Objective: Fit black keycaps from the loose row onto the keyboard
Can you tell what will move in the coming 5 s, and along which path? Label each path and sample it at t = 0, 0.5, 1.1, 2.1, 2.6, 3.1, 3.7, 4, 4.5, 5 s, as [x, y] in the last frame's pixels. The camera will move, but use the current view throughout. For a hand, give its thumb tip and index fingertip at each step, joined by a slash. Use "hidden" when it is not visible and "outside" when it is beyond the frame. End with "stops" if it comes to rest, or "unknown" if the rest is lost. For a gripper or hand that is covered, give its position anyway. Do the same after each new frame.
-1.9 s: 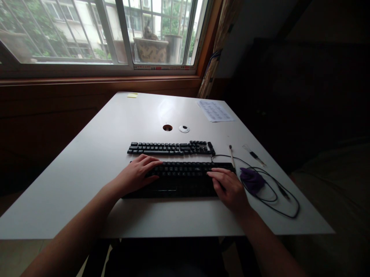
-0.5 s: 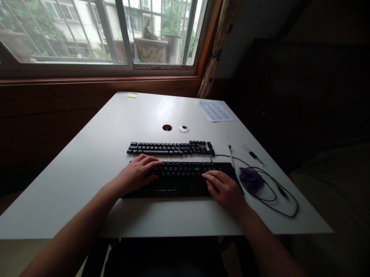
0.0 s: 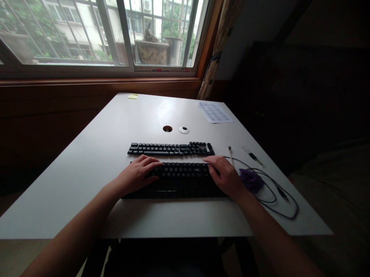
black keycap: [191, 143] [191, 143] [191, 143] [190, 141] [196, 146] [200, 159] [210, 169] [211, 173] stops
right hand: [210, 167]/[202, 160] [198, 145]/[192, 142] [193, 139]/[190, 137] [192, 140]/[188, 142] [200, 152]/[198, 143] [204, 164]/[201, 159] [215, 172]/[211, 170] [216, 176]/[212, 173] [215, 178]/[211, 174] [216, 177]/[214, 173]

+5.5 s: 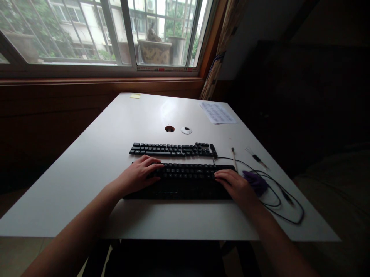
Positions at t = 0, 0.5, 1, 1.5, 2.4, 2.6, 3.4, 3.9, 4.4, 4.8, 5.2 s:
left hand: [159, 177]/[165, 167] [159, 177]/[165, 167] [159, 177]/[165, 167] [159, 177]/[165, 168] [158, 177]/[165, 166] [159, 177]/[165, 167] [158, 177]/[165, 166] [150, 176]/[158, 161] [132, 176]/[138, 159] stops
right hand: [218, 179]/[215, 177] [218, 179]/[214, 177] [218, 179]/[213, 178] [217, 180]/[214, 179] [217, 182]/[212, 178] stops

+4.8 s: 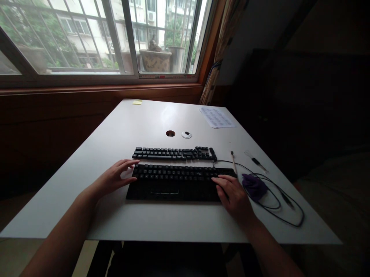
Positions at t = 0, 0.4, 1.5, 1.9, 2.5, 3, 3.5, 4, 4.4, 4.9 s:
black keycap: [197, 148] [197, 148] [197, 148] [197, 148] [197, 148] [197, 148] [193, 145] [198, 147] [208, 158] [218, 170]
right hand: [219, 188]/[213, 180] [219, 187]/[213, 179] [220, 170]/[214, 164] [206, 148]/[201, 146] [203, 147]/[198, 147] [197, 145]/[195, 144] [193, 145]/[192, 145] [198, 146]/[198, 145] [208, 161]/[208, 154] [220, 173]/[219, 169]

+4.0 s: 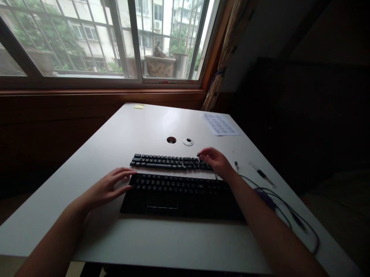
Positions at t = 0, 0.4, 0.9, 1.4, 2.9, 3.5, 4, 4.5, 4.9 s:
black keycap: [200, 157] [210, 171] [222, 184] [222, 192] hidden hidden hidden hidden hidden
right hand: [200, 156]/[200, 155] [211, 174]/[211, 165] [224, 187]/[222, 182] [225, 195]/[221, 191] [229, 208]/[224, 195] [219, 219]/[220, 197] [219, 218]/[221, 200] stops

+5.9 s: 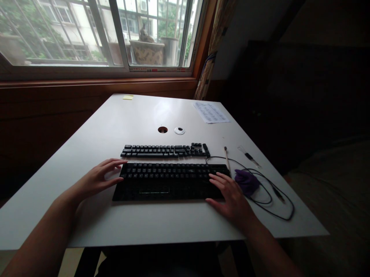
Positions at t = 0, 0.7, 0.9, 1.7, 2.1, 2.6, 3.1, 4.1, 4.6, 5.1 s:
right hand: [209, 198]/[210, 182] [200, 201]/[192, 187] [194, 201]/[191, 184] [222, 184]/[221, 179] [234, 172]/[236, 169] [210, 193]/[208, 178] [210, 197]/[212, 179] [204, 195]/[201, 180] [208, 192]/[204, 178] [209, 192]/[203, 178]

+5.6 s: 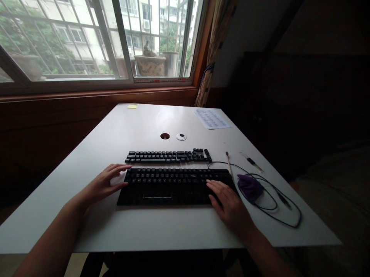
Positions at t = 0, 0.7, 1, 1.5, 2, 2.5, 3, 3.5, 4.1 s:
black keycap: [195, 150] [195, 150] [195, 150] [195, 150] [195, 150] [195, 150] [193, 147] [211, 164] [218, 181]
right hand: [212, 197]/[206, 184] [206, 200]/[200, 186] [206, 200]/[201, 186] [214, 170]/[207, 163] [202, 151]/[196, 147] [198, 145]/[194, 143] [195, 147]/[190, 145] [215, 167]/[211, 161] [223, 184]/[219, 180]

